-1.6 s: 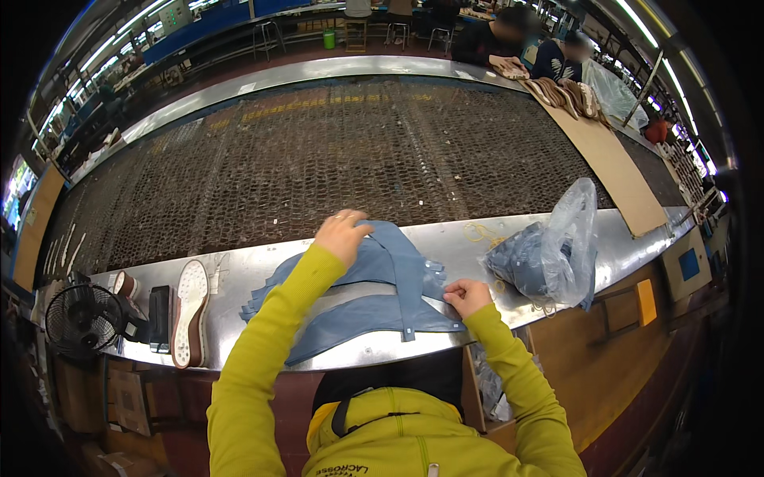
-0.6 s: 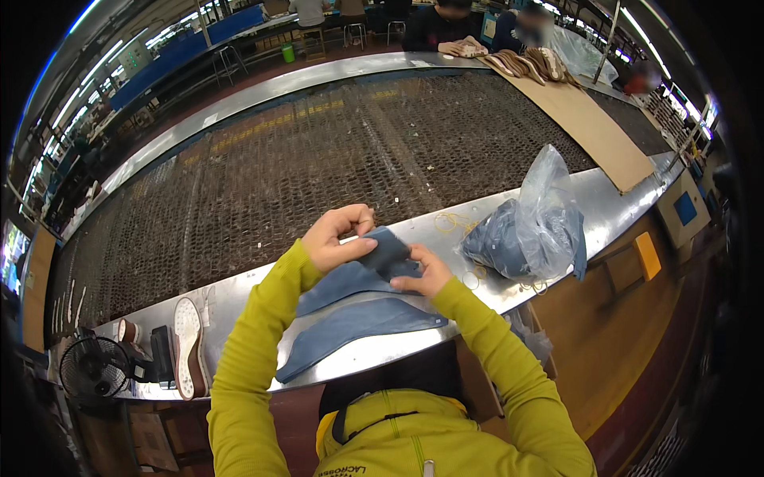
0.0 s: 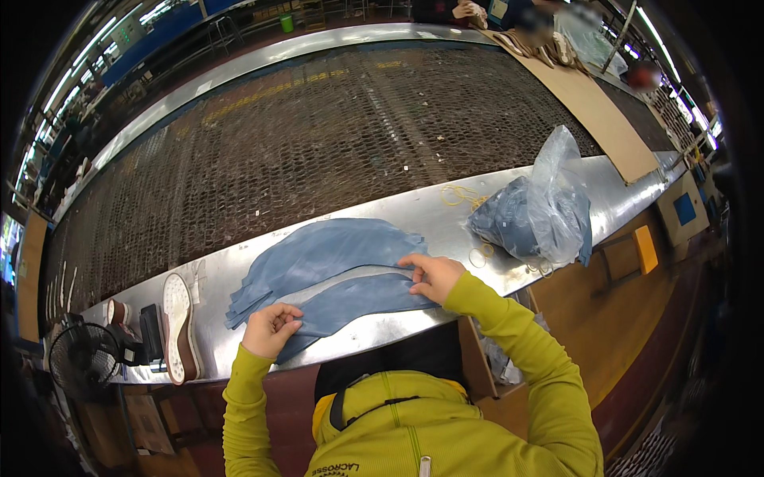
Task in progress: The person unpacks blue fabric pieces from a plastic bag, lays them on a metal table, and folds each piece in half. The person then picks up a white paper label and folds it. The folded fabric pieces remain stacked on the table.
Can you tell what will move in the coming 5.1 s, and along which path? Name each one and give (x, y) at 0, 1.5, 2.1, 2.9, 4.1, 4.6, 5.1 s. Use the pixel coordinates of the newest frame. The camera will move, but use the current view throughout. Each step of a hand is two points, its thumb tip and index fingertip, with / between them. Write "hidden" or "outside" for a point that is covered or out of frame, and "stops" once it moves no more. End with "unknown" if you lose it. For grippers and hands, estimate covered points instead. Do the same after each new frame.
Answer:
curved blue fabric piece: (334, 243) (334, 243) (333, 249) (362, 296) (371, 303) hidden hidden
left hand: (300, 325)/(300, 314) (308, 353)/(302, 337) (294, 277)/(282, 274) (305, 354)/(283, 320) (308, 364)/(273, 333) (388, 265)/(374, 225) (398, 238)/(389, 212)
right hand: (414, 290)/(404, 266) (446, 290)/(449, 274) (446, 265)/(445, 257) (444, 301)/(445, 278) (408, 343)/(431, 307) (469, 334)/(473, 328) (490, 266)/(490, 265)

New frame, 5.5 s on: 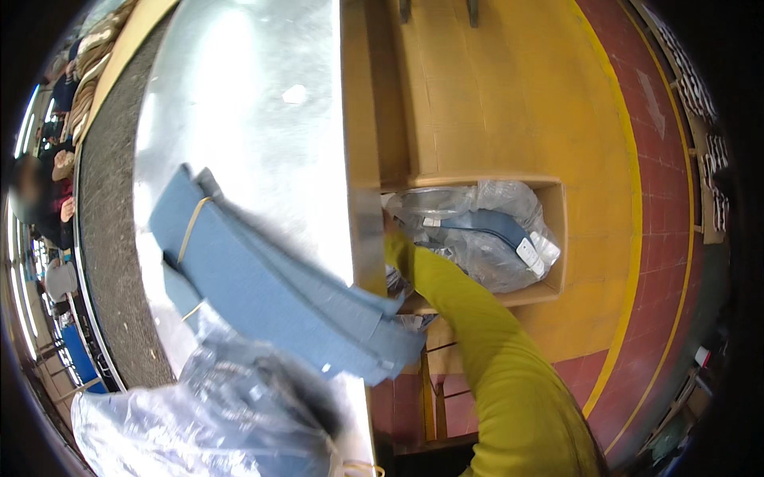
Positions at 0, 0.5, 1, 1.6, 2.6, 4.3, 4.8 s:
large white paper sheet: hidden (423, 425) outside outside outside stops
left hand: (297, 455)/(276, 450) outside outside outside outside outside outside
right hand: (370, 242)/(370, 237) (440, 463)/(435, 459) outside outside outside outside outside

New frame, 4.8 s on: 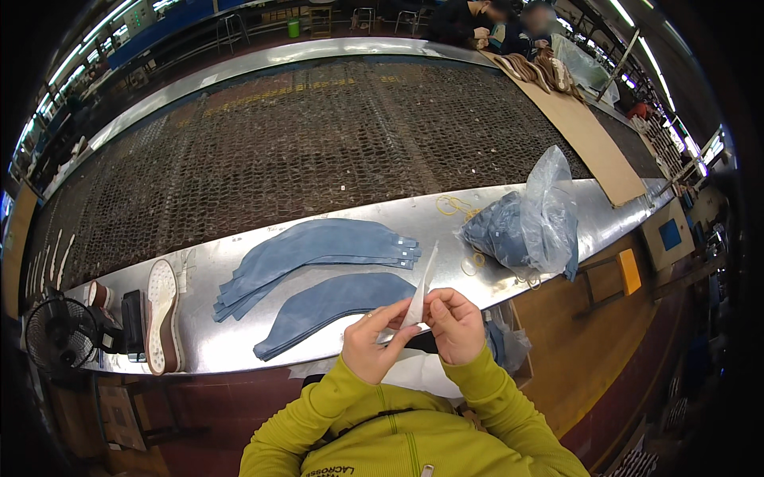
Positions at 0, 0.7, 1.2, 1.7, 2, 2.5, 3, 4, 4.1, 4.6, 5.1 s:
small torn white paper piece: (418, 296) (394, 300) (377, 279) (380, 282) (367, 288) (374, 291) (414, 321) (429, 326) stops
left hand: (416, 330)/(409, 300) (403, 323)/(371, 270) (378, 303)/(382, 299) (385, 311)/(376, 285) (362, 308)/(357, 288) (330, 307)/(334, 293) (371, 344)/(374, 338) (422, 314)/(424, 298) stops
right hand: (432, 304)/(425, 299) (433, 315)/(437, 313) (397, 326)/(397, 307) (380, 294)/(382, 290) (375, 296)/(366, 292) (428, 289)/(422, 276) (454, 305)/(456, 285) (427, 309)/(427, 285) (427, 310)/(428, 283) (429, 311)/(431, 298) (424, 310)/(424, 294)

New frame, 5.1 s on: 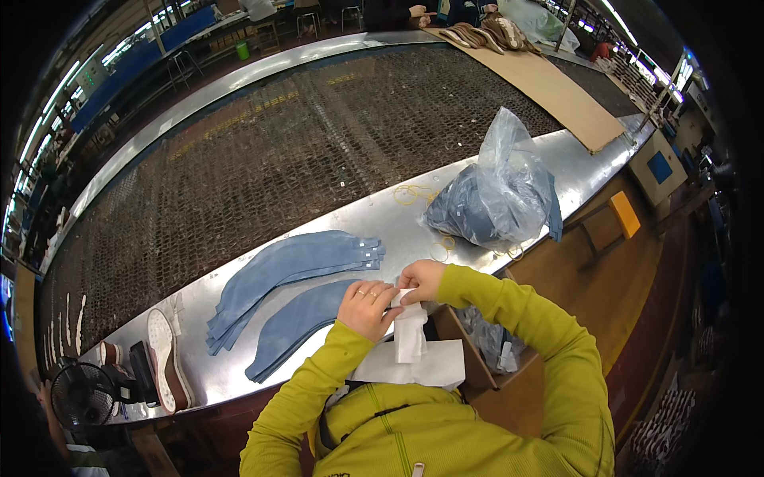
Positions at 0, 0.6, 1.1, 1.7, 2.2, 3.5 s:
large white paper sheet: (408, 366) (408, 366) (408, 366) (383, 329) (383, 360) (374, 364)
small torn white paper piece: (409, 324) (411, 297) (405, 285) (406, 300) (409, 298) (401, 296)
right hand: (402, 305)/(402, 289) (414, 310)/(412, 292) (394, 277)/(394, 258) (404, 291)/(395, 284) (411, 323)/(404, 315) (404, 303)/(393, 287)

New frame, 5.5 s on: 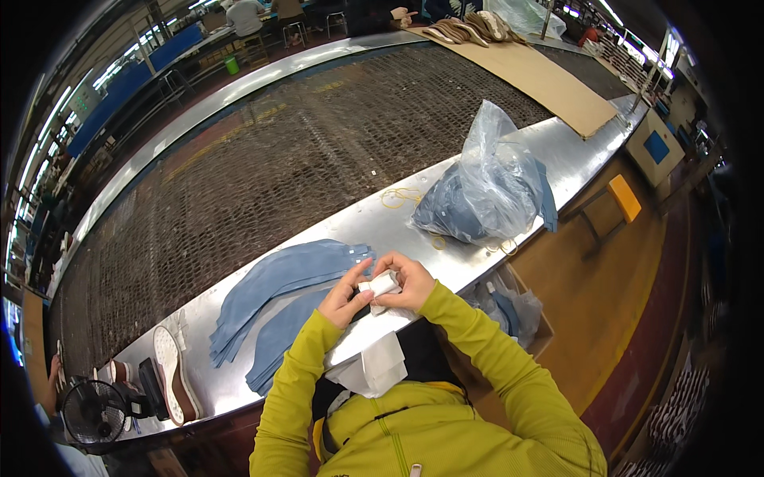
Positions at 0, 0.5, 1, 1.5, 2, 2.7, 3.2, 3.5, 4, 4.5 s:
stack of curved blue fabric pieces: (298, 320) (292, 319) (291, 318) (305, 315) (316, 310) (334, 302) (334, 309) (332, 303) (338, 298) (332, 304)
small torn white paper piece: (380, 287) (352, 277) (354, 277) (384, 288) (401, 296) (398, 290) hidden hidden hidden hidden
yellow rubber band: hidden hidden (367, 267) (382, 286) (400, 297) hidden hidden hidden hidden hidden
left hand: (373, 298)/(366, 260) (337, 284)/(346, 261) (346, 291)/(347, 265) (380, 294)/(366, 273) (393, 307)/(384, 280) (302, 366)/(282, 339) (297, 383)/(283, 368) (289, 373)/(281, 359) (290, 374)/(277, 364) (288, 389)/(277, 387)
right hand: (375, 296)/(376, 274) (419, 255)/(409, 275) (362, 279)/(373, 244) (388, 301)/(380, 275) (407, 302)/(397, 276) (403, 302)/(385, 271) (380, 311)/(358, 297) (383, 303)/(362, 293) (393, 296)/(373, 281) (392, 317)/(367, 306)

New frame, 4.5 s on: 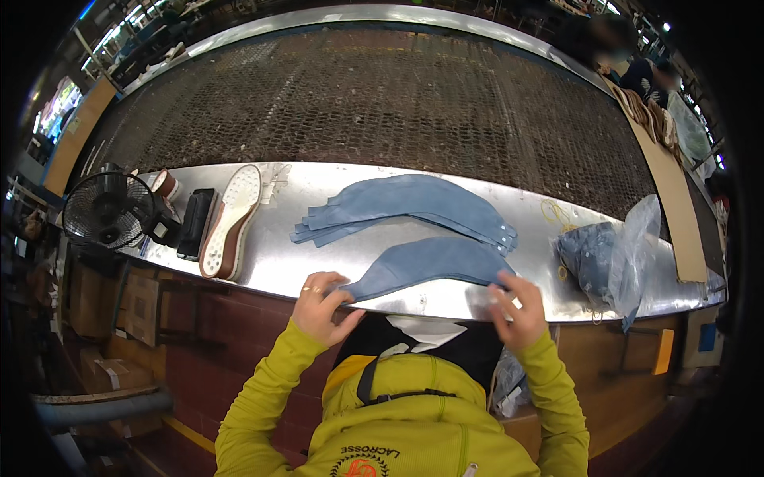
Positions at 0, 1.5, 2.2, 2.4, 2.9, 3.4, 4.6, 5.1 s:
stack of curved blue fabric pieces: (430, 260) (421, 255) (421, 255) (421, 255) (421, 255) (421, 255) (421, 255) (447, 252)
large white paper sheet: (426, 333) (519, 363) (519, 348) (516, 345) (470, 357) stops
small torn white paper piece: hidden hidden hidden hidden (568, 302) (499, 293) (419, 318) (382, 337)
left hand: (353, 312)/(346, 305) (523, 358)/(520, 357) (527, 357)/(523, 346) (522, 355)/(515, 347) (530, 361)/(539, 314) (477, 301)/(477, 275) (401, 341)/(390, 330) (353, 303)/(355, 287)
right hand: (496, 309)/(491, 287) (526, 347)/(526, 348) (534, 336)/(534, 335) (535, 338)/(536, 333) (578, 299)/(571, 292) (535, 284)/(540, 263) (444, 297)/(435, 281) (381, 304)/(368, 297)

